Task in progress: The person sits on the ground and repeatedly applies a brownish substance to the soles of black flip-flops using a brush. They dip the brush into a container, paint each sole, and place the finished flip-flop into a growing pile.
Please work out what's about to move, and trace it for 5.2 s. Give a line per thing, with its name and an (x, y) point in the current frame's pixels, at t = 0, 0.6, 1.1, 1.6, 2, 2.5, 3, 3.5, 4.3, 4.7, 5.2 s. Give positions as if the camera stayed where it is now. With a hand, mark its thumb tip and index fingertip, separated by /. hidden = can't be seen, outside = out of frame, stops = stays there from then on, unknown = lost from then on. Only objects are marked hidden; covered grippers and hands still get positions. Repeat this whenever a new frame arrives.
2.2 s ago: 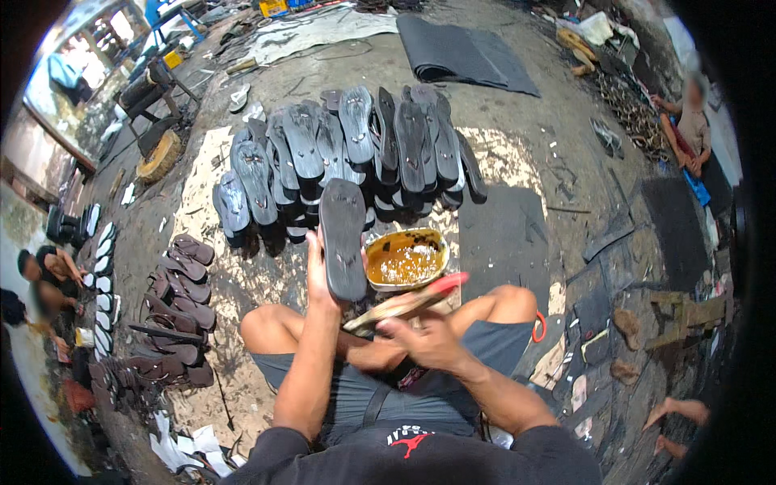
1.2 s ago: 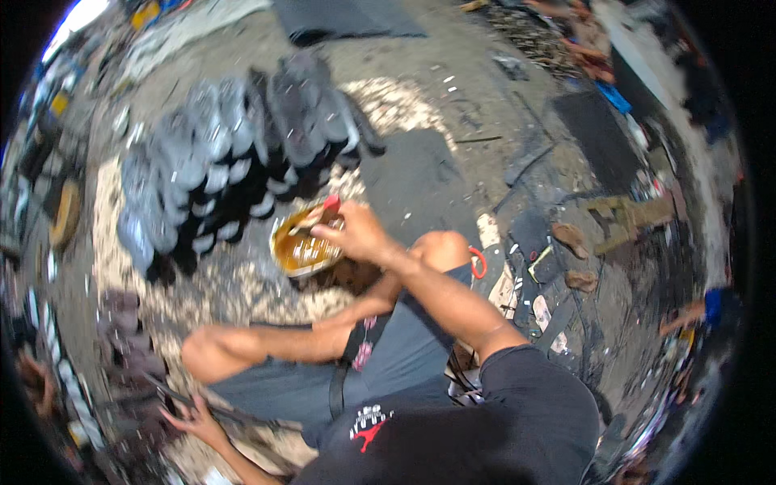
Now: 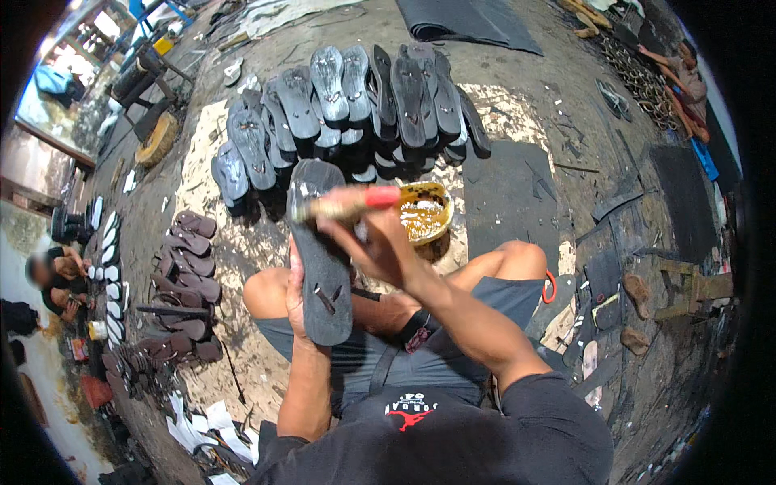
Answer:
red-tipped wooden brush: (346, 202) (424, 139) (376, 285) (450, 231) (529, 214) (448, 170) (433, 175) (536, 172) (378, 185) (424, 132) (361, 284)
black-soled flip-flop: (321, 252) (335, 263) (311, 205) (284, 171) (258, 122) stops
black-soled flip-flop: hidden hidden hidden hidden hidden (216, 304) (247, 308) (243, 294) (338, 248) (328, 251) (304, 201)
left hand: (287, 265)/(297, 236) (300, 279)/(312, 248) (280, 220)/(288, 191) (256, 167)/(280, 155) (229, 274)/(219, 270) (251, 337)/(220, 330) (252, 339)/(242, 332) (260, 331)/(235, 297) (297, 269)/(317, 239) (282, 281)/(299, 245) (275, 219)/(278, 188)
right hand: (329, 227)/(329, 208) (383, 166)/(384, 148) (345, 310)/(342, 286) (414, 256)/(414, 239) (506, 213)/(506, 206) (425, 184)/(424, 177) (425, 192)/(423, 179) (517, 172)/(516, 161) (346, 216)/(345, 190) (382, 152)/(380, 138) (344, 306)/(337, 282)

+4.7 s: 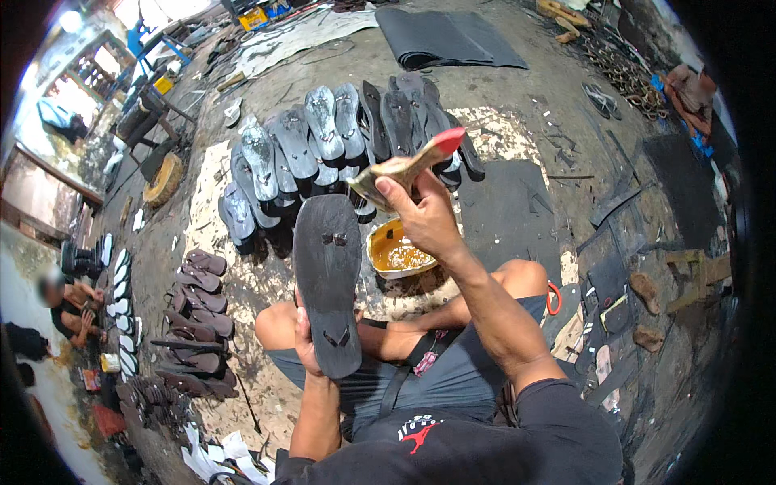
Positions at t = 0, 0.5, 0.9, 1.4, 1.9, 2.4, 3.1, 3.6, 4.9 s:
red-tipped wooden brush: (406, 167) (360, 312) (354, 301) (498, 216) (505, 190) (441, 202) (507, 189) (489, 184) (360, 327)
black-soled flip-flop: (329, 284) (304, 240) (308, 239) (219, 203) (235, 207) stops
black-soled flip-flop: hidden hidden hidden hidden (191, 332) (197, 357) (266, 336) (256, 330) (291, 255)
left hand: (290, 313)/(304, 280) (280, 258)/(281, 228) (280, 252)/(287, 225) (209, 217)/(223, 213) (188, 311)/(170, 332) (196, 364)/(193, 370) (263, 363)/(255, 359) (262, 342)/(249, 326) (263, 270)/(275, 241)
right hand: (369, 190)/(367, 177) (345, 333)/(338, 312) (338, 325)/(330, 305) (480, 224)/(482, 214) (489, 187)/(493, 197) (422, 218)/(426, 213) (498, 201)/(497, 190) (475, 182)/(472, 171) (342, 347)/(336, 328)

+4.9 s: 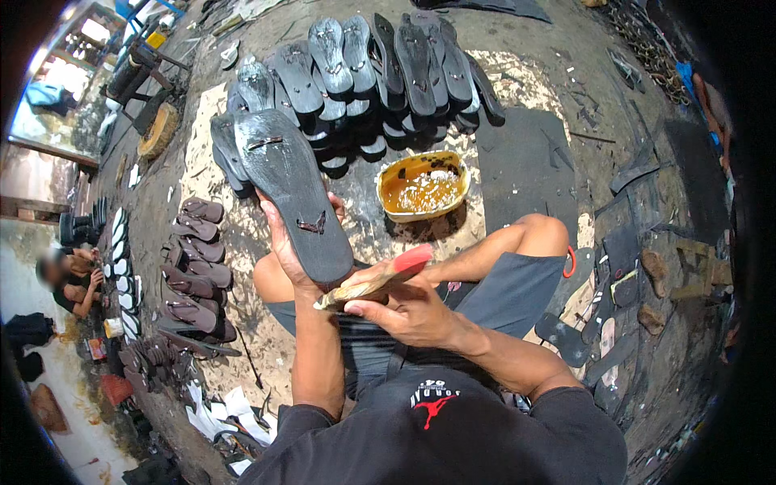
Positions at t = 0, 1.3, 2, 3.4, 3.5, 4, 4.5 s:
red-tipped wooden brush: (373, 279) (528, 142) (455, 146) (410, 174) (394, 247) (354, 252) (516, 141)
black-soled flip-flop: (293, 194) (278, 79) stops
black-soled flip-flop: hidden (179, 310) (257, 275) (345, 196) (323, 186) (319, 176) (239, 267)
left hand: (261, 212)/(276, 179) (186, 291)/(173, 303) (275, 305)/(250, 284) (302, 210)/(322, 177) (288, 196)/(299, 165) (282, 190)/(296, 161) (232, 286)/(249, 277)
right hand: (353, 302)/(346, 280) (515, 150)/(515, 151) (440, 167)/(441, 150) (380, 205)/(379, 184) (368, 270)/(364, 246) (346, 261)/(336, 241) (492, 144)/(493, 132)

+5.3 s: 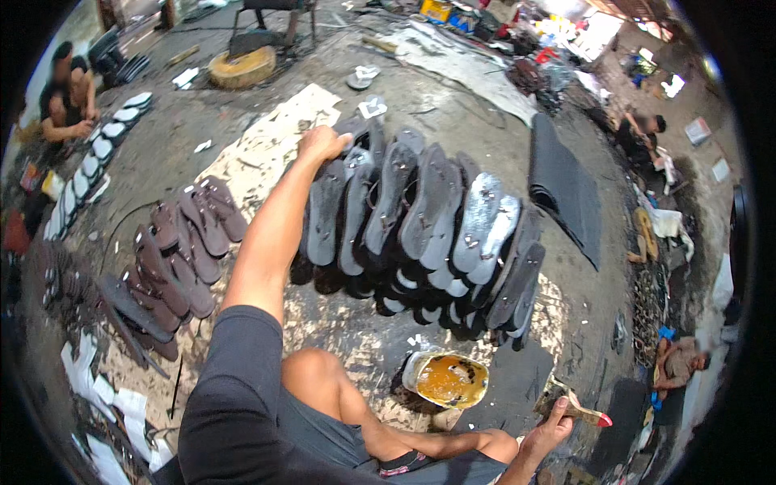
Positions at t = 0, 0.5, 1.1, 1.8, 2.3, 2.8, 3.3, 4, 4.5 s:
red-tipped wooden brush: (575, 407) (567, 401) (450, 369) (516, 390) (536, 393) (438, 459) (407, 473) (545, 408) (565, 438)
black-soled flip-flop: hidden (160, 266) (267, 375) (428, 400) (411, 406) (409, 360) (400, 338) (222, 293) (381, 125)
left hand: (354, 139)/(335, 142) (166, 240)/(132, 242) (244, 387)/(240, 361) (404, 398)/(438, 393) (383, 419)/(400, 383) (380, 362)/(425, 345) (371, 337)/(398, 312) (205, 319)/(215, 311) (360, 122)/(361, 127)
right hand: (563, 400)/(562, 394) (560, 391)/(554, 386) (446, 375)/(451, 365) (487, 411)/(493, 401) (517, 401)/(522, 387) (416, 475)/(420, 457) (395, 476)/(405, 470) (530, 403)/(531, 393) (560, 428)/(560, 420)

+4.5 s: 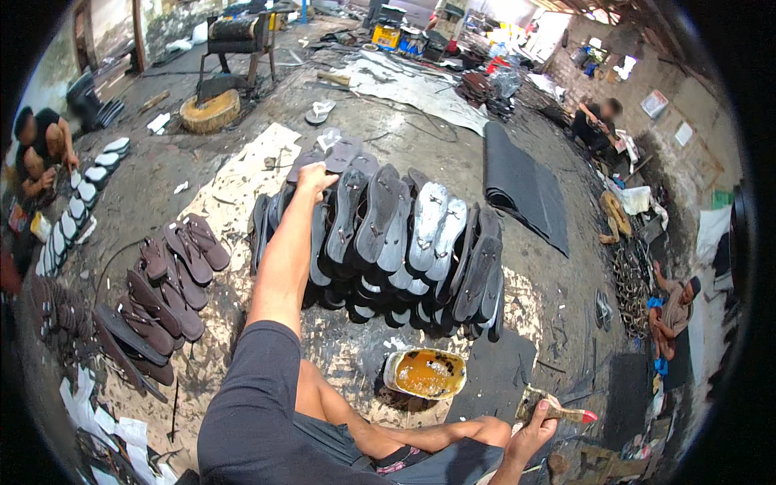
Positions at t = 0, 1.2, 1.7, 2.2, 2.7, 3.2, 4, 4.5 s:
red-tipped wooden brush: (555, 411) (447, 362) (511, 359) (511, 336) (490, 359) (485, 355) (393, 431) (514, 384)
black-soled flip-flop: hidden (272, 386) (376, 381) (402, 396) (413, 391) (419, 375) (354, 323) (212, 343)
left hand: (322, 156)/(324, 160) (232, 390)/(235, 374) (332, 372)/(348, 348) (358, 392)/(369, 361) (360, 376)/(404, 368) (381, 360)/(399, 335) (308, 317)/(329, 291) (179, 338)/(203, 331)
right hand: (546, 401)/(546, 395) (438, 370)/(442, 361) (501, 363)/(499, 352) (493, 347)/(491, 335) (463, 383)/(470, 366) (446, 390)/(460, 373) (382, 445)/(387, 426) (496, 380)/(489, 378)

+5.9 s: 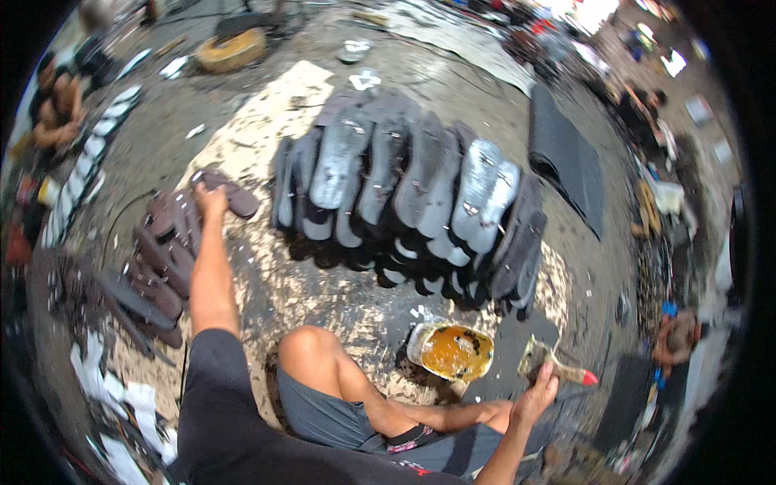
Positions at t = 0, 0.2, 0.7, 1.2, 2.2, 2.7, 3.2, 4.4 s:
red-tipped wooden brush: (558, 366) (541, 375) (486, 342) (584, 381) (570, 341) (459, 433) (471, 442) (543, 367)
black-soled flip-flop: (227, 193) (235, 206) (274, 349) (345, 337) (431, 398) (455, 357) (428, 330) (215, 292)
left hand: (216, 183)/(196, 179) (227, 201)/(221, 188) (273, 375)/(259, 338) (296, 333)/(332, 319) (375, 381)/(428, 365) (407, 327)/(436, 296) (376, 297)/(411, 266) (199, 318)/(208, 316)
right hand: (549, 363)/(539, 362) (528, 372)/(528, 363) (474, 353)/(479, 342) (580, 372)/(576, 363) (548, 354)/(553, 336) (431, 441)/(448, 429) (422, 453)/(442, 448) (530, 362)/(532, 353)

